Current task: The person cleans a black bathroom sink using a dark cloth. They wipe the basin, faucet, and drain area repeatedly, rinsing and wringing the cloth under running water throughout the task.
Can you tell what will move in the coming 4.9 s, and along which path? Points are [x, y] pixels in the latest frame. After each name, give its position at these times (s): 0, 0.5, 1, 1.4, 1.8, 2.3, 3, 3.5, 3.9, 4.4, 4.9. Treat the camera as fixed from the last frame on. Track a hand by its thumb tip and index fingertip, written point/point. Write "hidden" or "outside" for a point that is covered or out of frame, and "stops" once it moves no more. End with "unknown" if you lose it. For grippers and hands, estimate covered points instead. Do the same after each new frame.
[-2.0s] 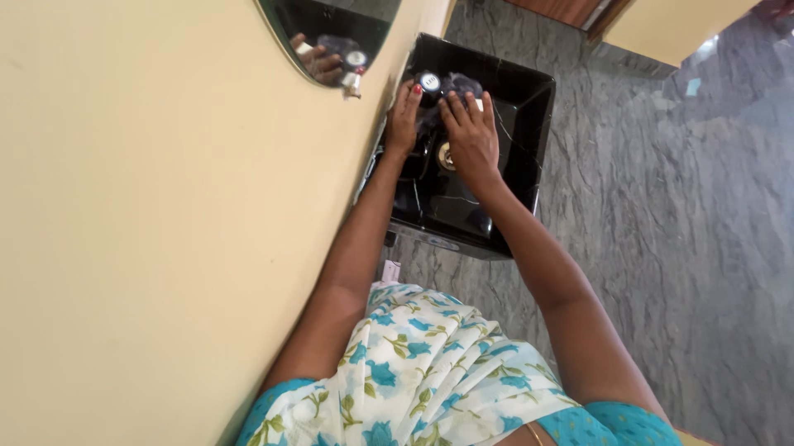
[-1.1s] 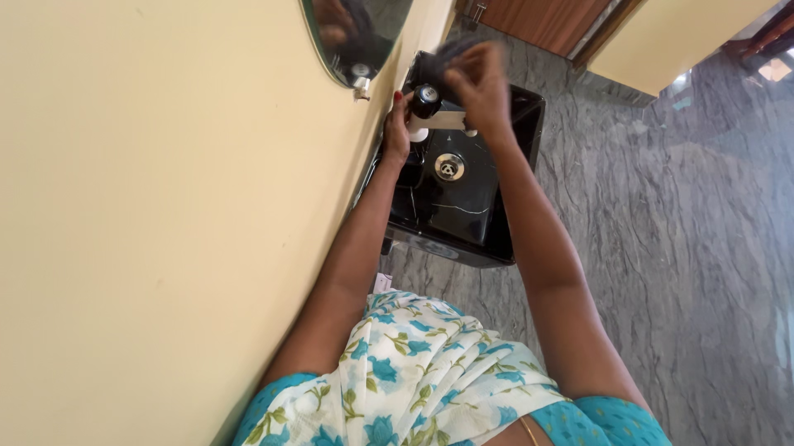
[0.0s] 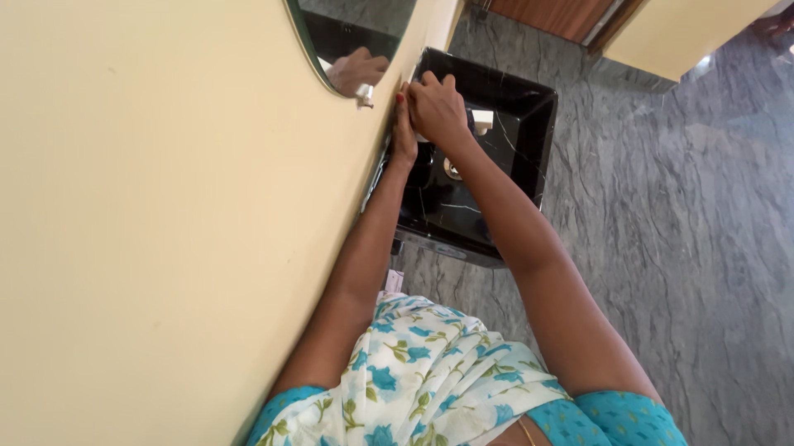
dark dotted cloth: [466, 119] [444, 99] [424, 125] [431, 146] [424, 137] [437, 151] [460, 96] [464, 118] [464, 123] [451, 116] [447, 110]
left hand: [396, 98]/[407, 85] [395, 99]/[394, 85] [422, 88]/[418, 80] [432, 93]/[427, 79] [432, 100]/[428, 88] [431, 104]/[428, 92] [388, 65]/[402, 40] [389, 72]/[400, 48] [392, 73]/[409, 53] [393, 72]/[413, 57] [411, 71]/[422, 67]
right hand: [408, 98]/[413, 97] [397, 101]/[404, 91] [388, 161]/[391, 160] [402, 165]/[397, 140] [423, 141]/[422, 129] [445, 129]/[442, 127] [413, 112]/[408, 88] [390, 86]/[396, 88] [401, 104]/[403, 91] [416, 97]/[431, 97] [419, 130]/[435, 90]

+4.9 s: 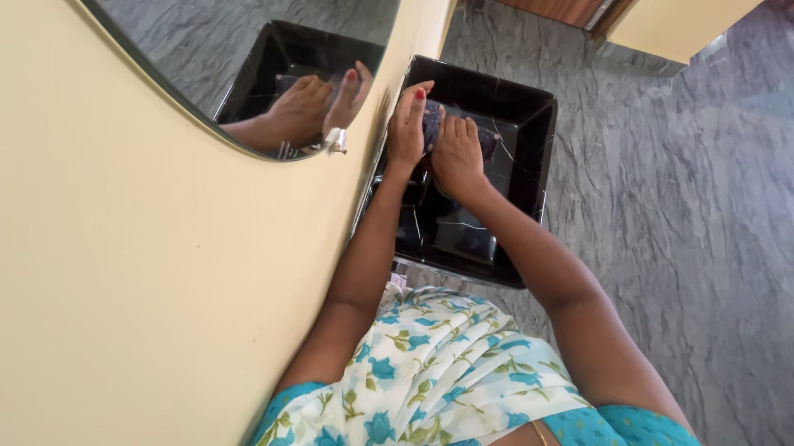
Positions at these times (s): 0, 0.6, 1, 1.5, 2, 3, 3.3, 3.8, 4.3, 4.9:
dark dotted cloth: [457, 126] [489, 133] [518, 147] [521, 160] [548, 153] [487, 171] [519, 155] [421, 94] [405, 108] [455, 133]
left hand: [418, 92]/[429, 84] [465, 128]/[461, 97] [467, 125]/[490, 110] [503, 146]/[509, 131] [513, 179]/[503, 158] [482, 139]/[499, 129] [457, 117]/[455, 97] outside outside [380, 433]/[472, 410]
right hand: [428, 148]/[443, 106] [508, 134]/[496, 136] [546, 143]/[531, 124] [563, 134]/[552, 121] [609, 103]/[595, 109] [520, 185]/[508, 167] [574, 130]/[559, 137] [411, 137]/[405, 116] [393, 109]/[400, 104] [447, 165]/[449, 134]

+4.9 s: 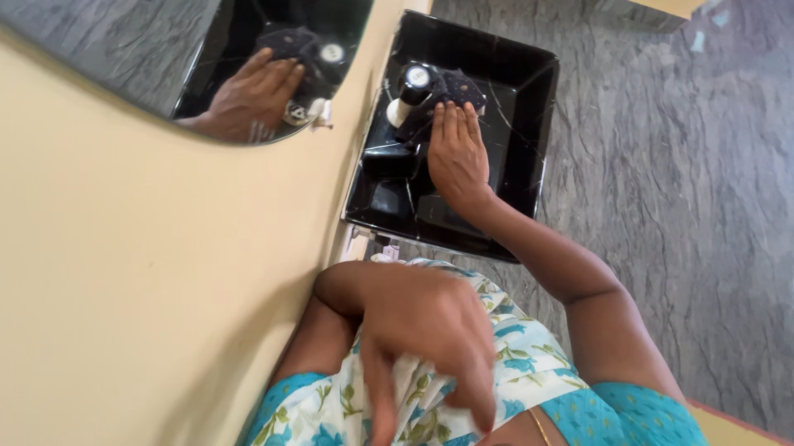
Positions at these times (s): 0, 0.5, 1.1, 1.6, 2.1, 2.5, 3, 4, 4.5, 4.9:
dark dotted cloth: [449, 99] [451, 94] [449, 101] [449, 105] [443, 106] [434, 108] [440, 103] [452, 92] [413, 68] [402, 79]
left hand: [372, 429]/[468, 405] outside outside outside outside [455, 140]/[471, 134] [438, 87]/[441, 78] [430, 68]/[427, 48] [376, 42]/[395, 17] [372, 44]/[391, 16]
right hand: [441, 135]/[443, 101] [436, 104]/[436, 65] [442, 113]/[454, 74] [443, 117]/[455, 75] [441, 118]/[454, 77] [438, 126]/[446, 90] [415, 149]/[429, 103] [472, 119]/[459, 82] [394, 78]/[401, 71] [403, 71]/[402, 61]

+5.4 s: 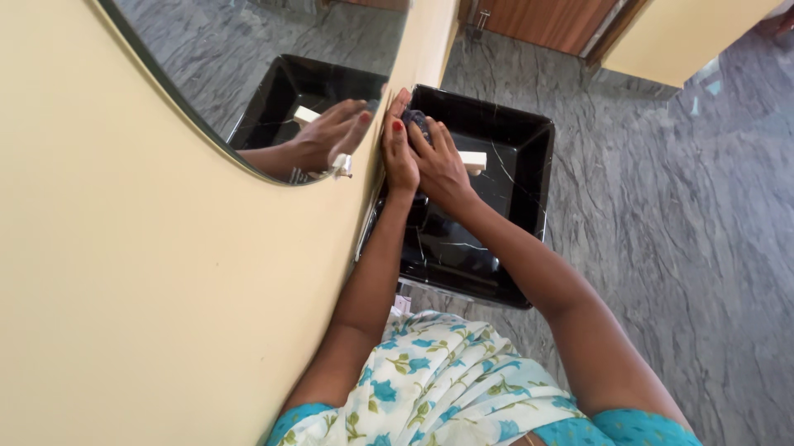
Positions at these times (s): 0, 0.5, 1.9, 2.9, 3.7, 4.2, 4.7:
dark dotted cloth: [418, 125] [417, 148] [467, 163] [462, 201] [488, 137] [464, 161] [468, 131]
left hand: [394, 122]/[403, 94] [392, 120]/[402, 94] [445, 136]/[434, 117] [446, 144]/[439, 119] [449, 141]/[441, 116] [431, 122]/[439, 120] [389, 122]/[415, 104]
right hand: [410, 160]/[400, 133] [403, 115]/[419, 131] [467, 182]/[487, 145] [474, 177]/[464, 162] [471, 163]/[473, 136] [448, 189]/[443, 159] [457, 146]/[447, 138]

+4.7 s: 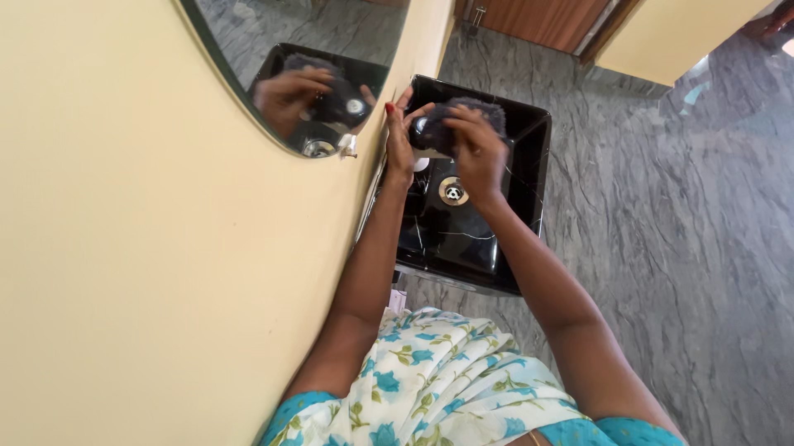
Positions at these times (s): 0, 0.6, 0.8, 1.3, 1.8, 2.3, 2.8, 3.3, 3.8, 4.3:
dark dotted cloth: [466, 119] [425, 122] [421, 136] [462, 144] [446, 157] [471, 154] [473, 155] [456, 167] [457, 118] [416, 127]
left hand: [387, 109]/[412, 92] [390, 110]/[399, 102] [401, 108]/[416, 98] [463, 134]/[456, 125] [449, 125]/[443, 122] [470, 138]/[473, 124] [477, 151]/[470, 116] [451, 122]/[452, 106] [389, 106]/[394, 93] [393, 112]/[410, 102]
right hand: [455, 134]/[445, 125] [418, 100]/[418, 115] [419, 139]/[416, 119] [460, 156]/[475, 124] [472, 152]/[484, 141] [491, 141]/[484, 138] [501, 137]/[489, 145] [465, 157]/[462, 143] [441, 154]/[443, 142] [400, 125]/[408, 123]

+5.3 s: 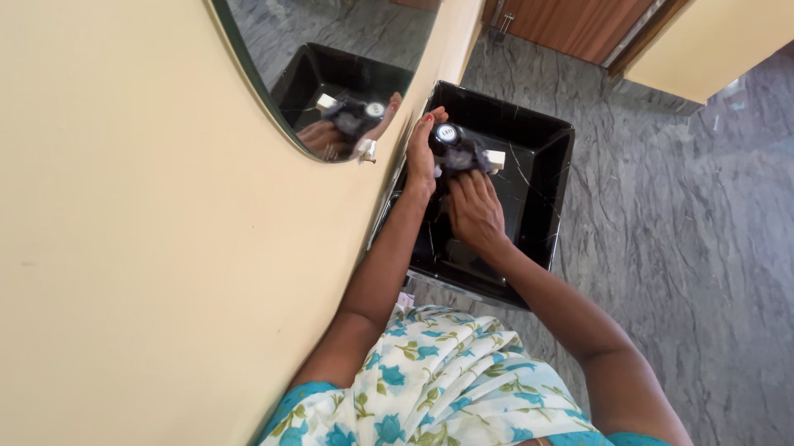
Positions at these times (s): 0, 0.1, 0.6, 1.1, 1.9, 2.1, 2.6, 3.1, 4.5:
dark dotted cloth: [464, 160] [469, 151] [464, 161] [489, 148] [482, 154] [485, 156] [485, 158] [487, 152] [468, 177]
left hand: [427, 116]/[442, 108] [429, 117]/[444, 109] [436, 117]/[449, 111] [437, 115]/[453, 110] [438, 115]/[452, 112] [439, 117]/[452, 113] [438, 117]/[450, 112] [440, 111]/[451, 107] [443, 120]/[452, 114]
right hand: [448, 197]/[452, 174] [457, 183]/[462, 156] [447, 167]/[470, 157] [480, 158]/[470, 149] [480, 176]/[484, 145] [480, 179]/[472, 159] [493, 175]/[477, 165] [501, 163]/[479, 148] [465, 162]/[469, 154]

